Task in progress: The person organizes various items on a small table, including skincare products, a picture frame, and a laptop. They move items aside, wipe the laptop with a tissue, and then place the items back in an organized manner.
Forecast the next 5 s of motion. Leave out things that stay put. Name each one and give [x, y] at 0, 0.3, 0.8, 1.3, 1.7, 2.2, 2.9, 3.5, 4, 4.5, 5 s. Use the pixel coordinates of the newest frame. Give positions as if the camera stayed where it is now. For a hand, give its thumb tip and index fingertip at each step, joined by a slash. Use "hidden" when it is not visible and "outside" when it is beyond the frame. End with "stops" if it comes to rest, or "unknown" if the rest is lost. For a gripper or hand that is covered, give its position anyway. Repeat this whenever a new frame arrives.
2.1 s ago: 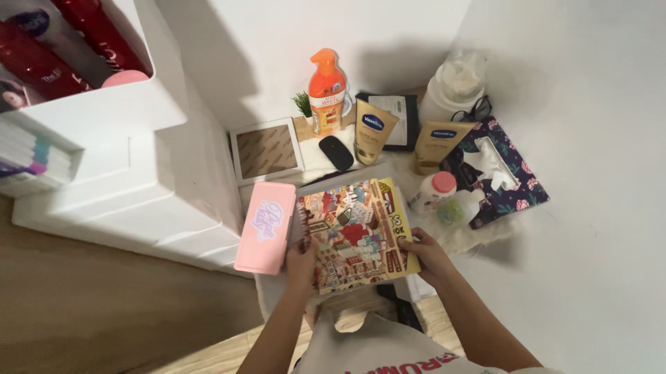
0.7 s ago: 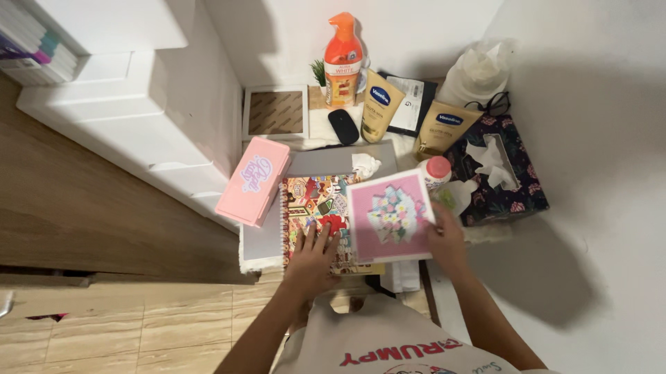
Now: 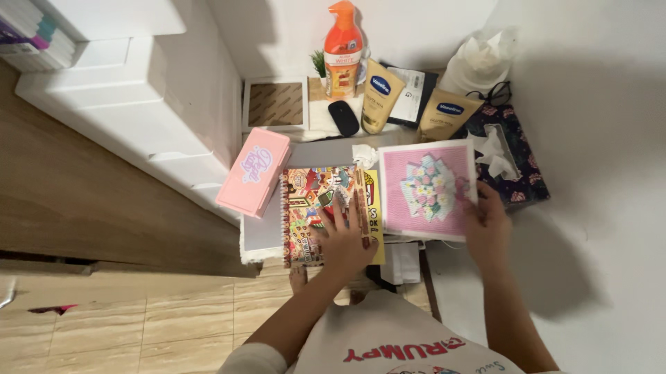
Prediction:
colorful spiral sticker book: [323, 213] [320, 211] [325, 214] [324, 257] [319, 217] [323, 216] [314, 217] [320, 172] stops
yellow book: [375, 213] [375, 213] [375, 213] [375, 213] [375, 213] [368, 200] [305, 265] [267, 202] stops
pink flower picture: [429, 190] [432, 194] [413, 188] [324, 206] hidden hidden hidden hidden hidden hidden hidden
white picture frame: [276, 104] [276, 104] [276, 104] [276, 104] [276, 104] [276, 104] [276, 104] [258, 109] [264, 112] [259, 83] [284, 106]
left hand: [375, 243]/[350, 201] [378, 240]/[356, 188] [314, 224]/[300, 178] [284, 223]/[271, 175] [311, 225]/[297, 208] [298, 234]/[280, 213] [283, 206]/[274, 186] [273, 112]/[264, 114] [255, 125]/[244, 123] [236, 98]/[231, 85] [243, 125]/[243, 117]
right hand: [467, 204]/[476, 186] [472, 209]/[478, 189] [452, 197]/[462, 178] [354, 212]/[365, 195] [362, 219]/[364, 208] [364, 223]/[381, 207] [358, 175]/[368, 155] [346, 156]/[348, 147] [290, 126]/[296, 126] [291, 102]/[296, 101] [333, 133]/[327, 124]

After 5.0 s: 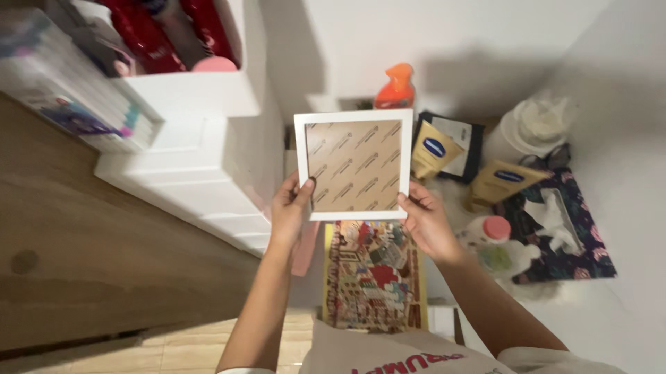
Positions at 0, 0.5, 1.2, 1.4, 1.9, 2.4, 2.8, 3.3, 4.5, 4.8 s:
white picture frame: [354, 165] [379, 257] [379, 274] [378, 275] [376, 274] [377, 270] [375, 272] [373, 290] [372, 268] [372, 268]
pink plastic case: [306, 247] [306, 247] [306, 247] [306, 247] [302, 221] [293, 248] [302, 248] stops
orange pump bottle: [396, 91] [396, 91] [396, 91] [396, 91] [396, 91] [396, 91] [396, 91] [396, 91] [407, 92] [372, 104]
left hand: [310, 182]/[308, 170] [342, 265]/[335, 250] [342, 285]/[335, 270] [341, 284]/[334, 268] [317, 256]/[279, 233] [317, 282]/[277, 258] [338, 161]/[338, 157] [309, 152]/[306, 153] [423, 105]/[409, 73] [387, 113]/[371, 84]
right hand: [403, 195]/[395, 184] [426, 280]/[419, 267] [421, 294]/[421, 281] [419, 296]/[422, 282] [418, 253]/[418, 239] [423, 239]/[424, 229] [404, 225]/[405, 215] [417, 249]/[419, 239] [448, 252]/[449, 239] [457, 213]/[466, 193]

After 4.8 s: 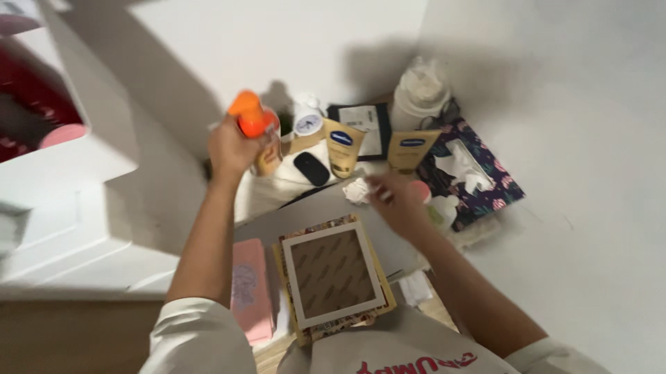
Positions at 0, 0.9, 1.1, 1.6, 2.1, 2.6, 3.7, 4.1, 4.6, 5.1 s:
orange pump bottle: [258, 133] [230, 181] [217, 162] [205, 162] [197, 157] [175, 148] [187, 134] stops
gold Vaseline tube: [342, 148] [308, 151] [276, 141] [233, 141] [229, 153] [227, 132] stops
gold Vaseline tube: [410, 151] [410, 151] [410, 151] [410, 151] [410, 151] [410, 151] [398, 149] [291, 125] [218, 168] [210, 163]
white baby powder bottle with pink cap: [417, 193] [417, 193] [417, 193] [417, 193] [417, 193] [417, 193] [417, 193] [405, 201] [400, 208] [400, 201]
left hand: [273, 136]/[247, 117] [234, 176]/[219, 168] [209, 151]/[195, 146] [214, 145]/[169, 147] [206, 149]/[165, 149] [220, 149]/[181, 140] [385, 138]/[391, 136] [270, 108]/[273, 105] [203, 149]/[202, 147] [192, 147]/[187, 145]
right hand: [369, 196]/[370, 176] [312, 121]/[310, 121] [280, 117]/[279, 114] [237, 121]/[236, 120] [230, 134]/[228, 134] [249, 121]/[237, 115] [430, 183]/[425, 166] [410, 216]/[397, 187] [411, 218]/[394, 191] [411, 212]/[394, 187]

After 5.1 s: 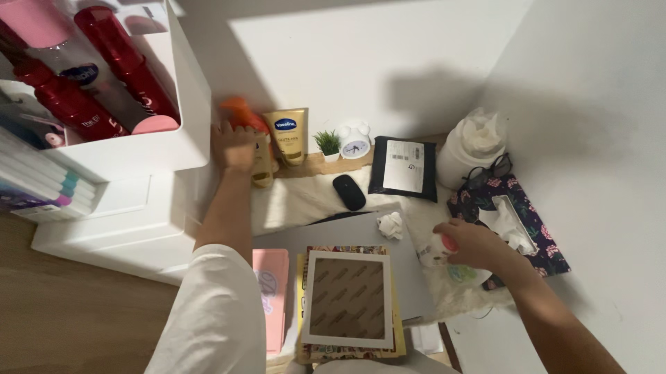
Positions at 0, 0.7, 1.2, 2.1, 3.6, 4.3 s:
gold Vaseline tube: [258, 159] [245, 163] stops
white baby powder bottle with pink cap: [439, 248] [323, 170] [271, 175] [279, 169] [266, 216] [252, 220]
clear bottle with green label: [466, 274] [466, 274] [466, 274] [466, 274] [333, 199] [301, 215]
clear box of markers: [44, 182] [44, 182] [44, 182] [44, 182] [44, 182] [14, 192]
left hand: [247, 142]/[242, 138] [275, 196]/[274, 175] [265, 256]/[260, 238] [308, 205]/[307, 191] [272, 212]/[268, 204] outside
right hand: [449, 263]/[436, 232] [329, 181]/[326, 146] [280, 179]/[269, 152] [463, 242]/[465, 208] [331, 208]/[329, 186] [314, 208]/[293, 180]

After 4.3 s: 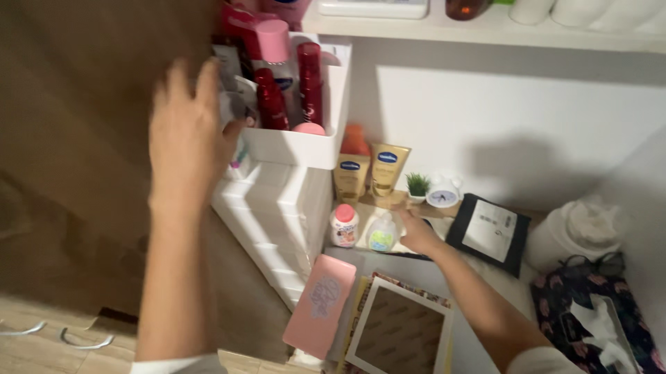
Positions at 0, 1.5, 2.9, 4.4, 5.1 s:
white baby powder bottle with pink cap: [344, 225] hidden [357, 218] [211, 127] hidden
clear bottle with green label: [382, 233] [382, 233] [381, 234] [264, 128] [256, 140]
clear box of markers: [231, 140] [515, 257] [526, 305] hidden hidden
left hand: [238, 123]/[210, 65] [466, 265]/[488, 215] [365, 229]/[354, 196] [197, 128]/[200, 66] [282, 119]/[283, 66]
right hand: [402, 237]/[393, 206] [491, 282]/[508, 256] [380, 239]/[387, 222] [271, 151]/[276, 108] [366, 174]/[361, 128]

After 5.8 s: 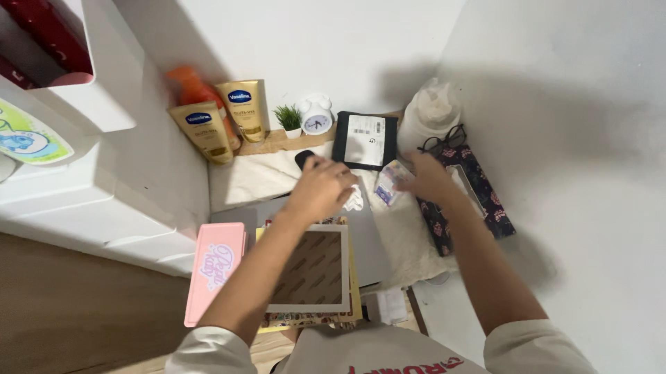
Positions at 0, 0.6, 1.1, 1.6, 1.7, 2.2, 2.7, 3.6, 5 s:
pink plastic case: [215, 272] [215, 272] [221, 266] [231, 275] [233, 273] [239, 239] [257, 171] [254, 182] [247, 173]
clear box of markers: [393, 182] [358, 137] [262, 140] [250, 144] [249, 143] stops
left hand: [348, 191]/[351, 186] [302, 213]/[304, 205] [223, 242]/[219, 228] [256, 282]/[209, 239] [254, 281]/[210, 235] [252, 254]/[224, 208] [247, 186]/[245, 168] [267, 192]/[274, 172] [303, 140]/[298, 122]
right hand: [397, 188]/[406, 154] [358, 157]/[364, 117] [265, 155]/[253, 122] [249, 155]/[235, 124] [251, 154]/[236, 120] [263, 199]/[269, 182] [275, 160]/[291, 154] [319, 137]/[313, 115] [326, 134]/[322, 115]

